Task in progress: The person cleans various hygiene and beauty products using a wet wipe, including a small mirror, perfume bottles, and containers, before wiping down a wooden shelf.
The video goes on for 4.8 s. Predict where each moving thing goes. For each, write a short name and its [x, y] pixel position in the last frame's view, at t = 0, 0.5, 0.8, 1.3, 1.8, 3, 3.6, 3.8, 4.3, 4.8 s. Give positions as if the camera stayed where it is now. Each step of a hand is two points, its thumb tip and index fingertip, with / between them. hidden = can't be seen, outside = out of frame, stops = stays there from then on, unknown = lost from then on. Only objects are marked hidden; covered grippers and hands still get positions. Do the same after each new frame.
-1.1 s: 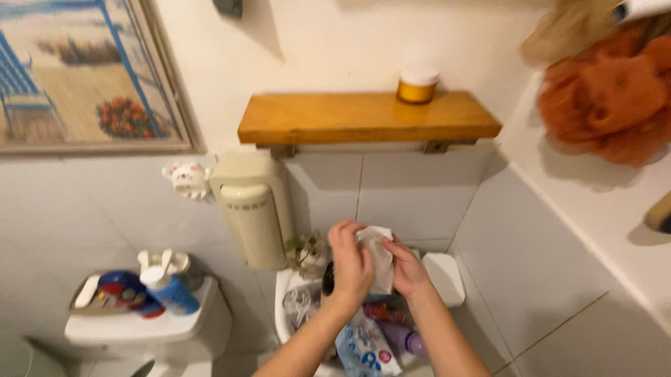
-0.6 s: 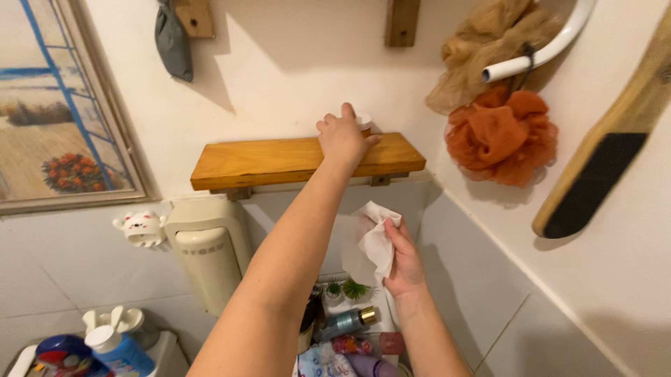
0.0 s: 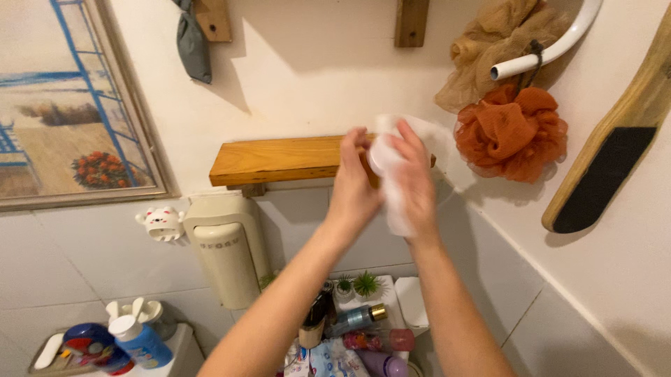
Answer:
white wet wipe: [391, 176] [352, 204] [333, 221] [333, 231] [331, 264] [357, 274] [396, 201] [402, 164] [292, 172] [274, 149]
small amber jar with white lid: [371, 165] [349, 196] [337, 214] [317, 243] [322, 277] hidden [339, 343] stops
left hand: [395, 174]/[360, 128] [375, 236]/[338, 188] [356, 226]/[316, 189] [338, 247]/[314, 219] [334, 294]/[312, 257] [354, 352]/[342, 332] [336, 205]/[328, 199] [328, 199]/[316, 181] [213, 158]/[207, 145] [236, 141]/[230, 128]
right hand: [387, 174]/[392, 143] [358, 171]/[361, 183] [338, 200]/[338, 193] [348, 222]/[324, 220] [338, 247]/[323, 251] [388, 250]/[359, 245] [443, 177]/[408, 167] [404, 136]/[385, 126] [262, 164]/[282, 144] [230, 169]/[229, 160]

